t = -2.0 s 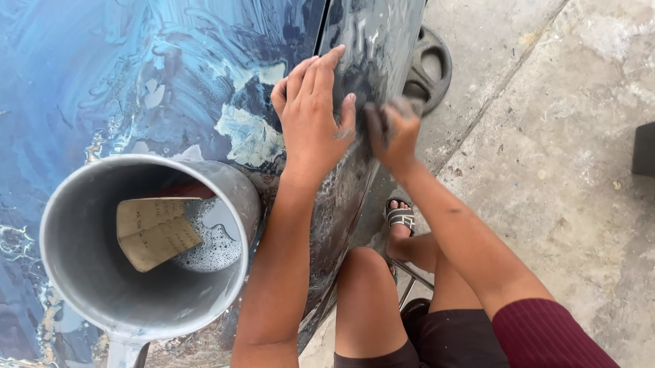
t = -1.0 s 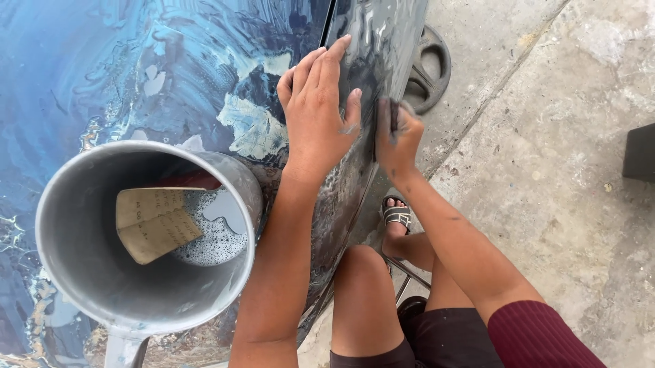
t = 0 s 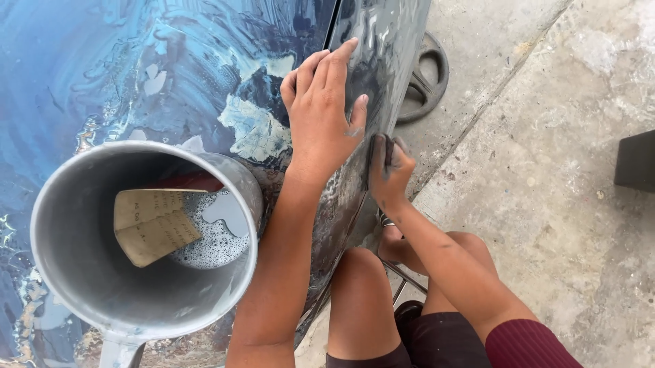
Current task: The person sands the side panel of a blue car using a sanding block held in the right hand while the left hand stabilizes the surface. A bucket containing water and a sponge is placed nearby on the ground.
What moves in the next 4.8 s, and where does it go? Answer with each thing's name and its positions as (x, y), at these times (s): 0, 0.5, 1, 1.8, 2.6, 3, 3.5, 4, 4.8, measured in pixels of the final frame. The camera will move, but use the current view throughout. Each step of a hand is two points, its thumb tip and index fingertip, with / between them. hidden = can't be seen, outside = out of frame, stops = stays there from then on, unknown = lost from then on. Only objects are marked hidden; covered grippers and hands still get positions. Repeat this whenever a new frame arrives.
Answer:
dark maroon sandpaper block: (384, 157) (396, 122) (389, 113) (406, 75) (400, 154) (388, 184) (387, 188) (382, 155) (391, 132)
right hand: (379, 139)/(376, 168) (395, 102)/(398, 137) (379, 92)/(382, 121) (402, 53)/(402, 91) (392, 129)/(393, 80) (377, 166)/(374, 116) (381, 168)/(373, 122) (379, 134)/(376, 147) (386, 109)/(381, 130)

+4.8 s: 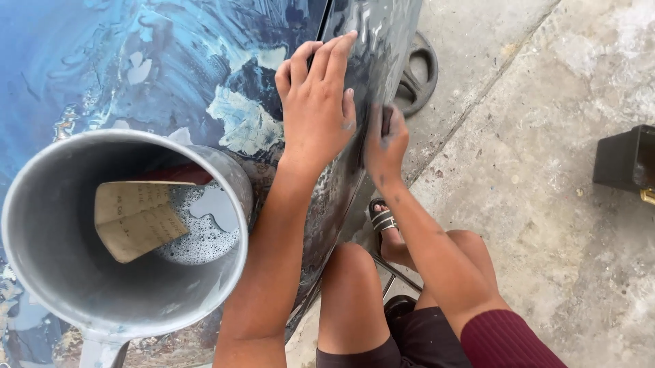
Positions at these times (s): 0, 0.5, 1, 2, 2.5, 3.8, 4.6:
dark maroon sandpaper block: (383, 127) (371, 139) (382, 123) (378, 133) (378, 134) (377, 139) (382, 125)
right hand: (378, 103)/(372, 125) (372, 119)/(363, 125) (380, 100)/(369, 99) (374, 112)/(367, 128) (373, 111)/(366, 127) (374, 118)/(367, 133) (378, 93)/(367, 116)

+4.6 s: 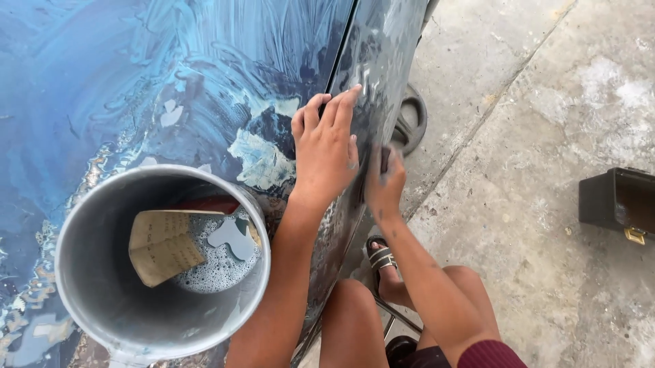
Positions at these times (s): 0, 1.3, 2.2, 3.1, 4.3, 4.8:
dark maroon sandpaper block: (382, 166) (397, 144) (376, 177) (375, 181) (381, 170) (379, 211)
left hand: (347, 139)/(357, 90) (392, 222)/(371, 212) (360, 138)/(355, 96) stops
right hand: (378, 138)/(368, 157) (396, 120)/(389, 137) (372, 157)/(372, 182) (369, 161)/(371, 188) (375, 148)/(370, 172) (377, 185)/(371, 150)

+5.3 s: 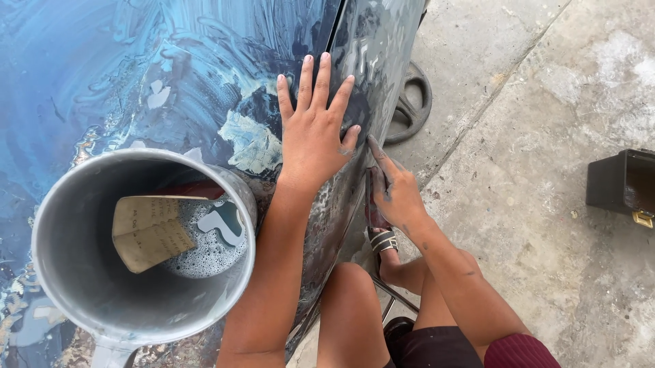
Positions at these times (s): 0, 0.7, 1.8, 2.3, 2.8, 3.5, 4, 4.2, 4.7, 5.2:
dark maroon sandpaper block: (377, 198) (374, 204) (374, 152) (396, 150) (386, 168) (371, 151) (373, 165) (363, 176) (367, 170) (368, 168)
right hand: (379, 174)/(372, 138) (374, 179)/(368, 143) (348, 168)/(376, 132) (395, 161)/(396, 139) (384, 174)/(376, 180) (369, 157)/(370, 141) (372, 168)/(369, 149) (364, 181)/(360, 163) (368, 173)/(364, 158) (368, 170)/(364, 150)

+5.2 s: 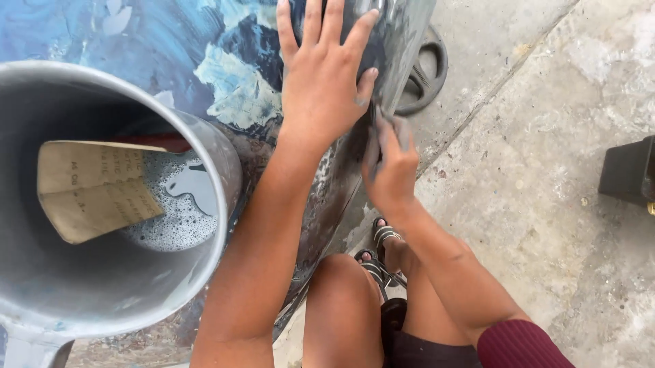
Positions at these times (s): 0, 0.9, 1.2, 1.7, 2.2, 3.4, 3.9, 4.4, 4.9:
dark maroon sandpaper block: (378, 130) (387, 113) (388, 93) (384, 110) (380, 122) (388, 101) (389, 93) (387, 102) (383, 118)
left hand: (373, 66)/(371, 13) (370, 59)/(374, 10) (370, 56)/(375, 7) (370, 56)/(376, 4) (371, 53)/(375, 7) (372, 53)/(378, 2) (370, 54)/(378, 4) stops
right hand: (378, 133)/(376, 108) (390, 116)/(389, 84) (395, 96)/(395, 78) (387, 116)/(390, 84) (383, 126)/(382, 95) (391, 107)/(390, 80) (394, 93)/(390, 76) (392, 104)/(392, 76) (381, 128)/(386, 95)

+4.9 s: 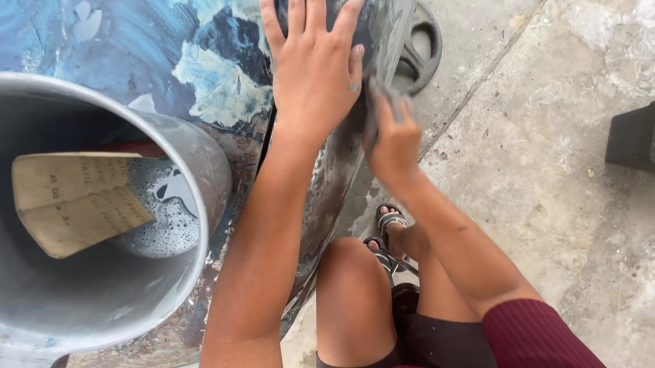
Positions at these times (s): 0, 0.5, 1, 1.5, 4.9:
dark maroon sandpaper block: (374, 105) (366, 123) (367, 122) (370, 108) (392, 73)
left hand: (355, 41)/outside (354, 44)/outside (346, 36)/outside (342, 36)/outside (352, 41)/outside
right hand: (372, 116)/(374, 81) (370, 134)/(364, 96) (368, 132)/(365, 96) (368, 113)/(369, 85) (388, 51)/(397, 87)

